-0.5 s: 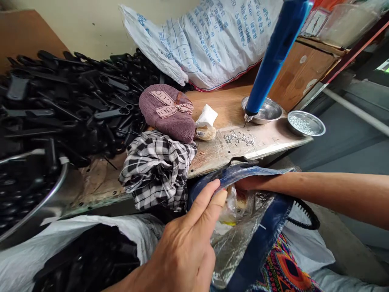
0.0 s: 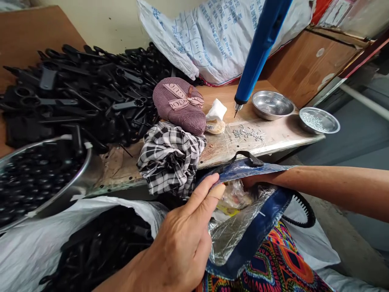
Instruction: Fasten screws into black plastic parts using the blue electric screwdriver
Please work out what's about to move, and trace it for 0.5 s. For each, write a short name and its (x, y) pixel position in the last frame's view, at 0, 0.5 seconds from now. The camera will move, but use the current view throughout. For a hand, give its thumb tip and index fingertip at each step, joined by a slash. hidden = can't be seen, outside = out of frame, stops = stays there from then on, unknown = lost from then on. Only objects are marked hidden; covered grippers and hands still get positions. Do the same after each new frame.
blue insulated bag with foil lining: (246, 217) (257, 215)
left hand: (179, 224)/(204, 188) (177, 209)/(198, 176)

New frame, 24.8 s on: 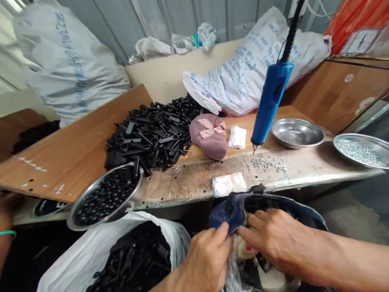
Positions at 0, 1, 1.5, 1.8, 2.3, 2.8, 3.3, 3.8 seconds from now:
blue insulated bag with foil lining: (270, 235) (259, 233) (289, 234) (289, 234) (273, 272) (256, 239) (291, 254) hidden
folded white tissue: (237, 137) (244, 136) (250, 136) (259, 154) (312, 259) (266, 246) hidden hidden
left hand: (207, 251)/(212, 242) (226, 152)/(223, 154) (223, 142)/(222, 133) unknown

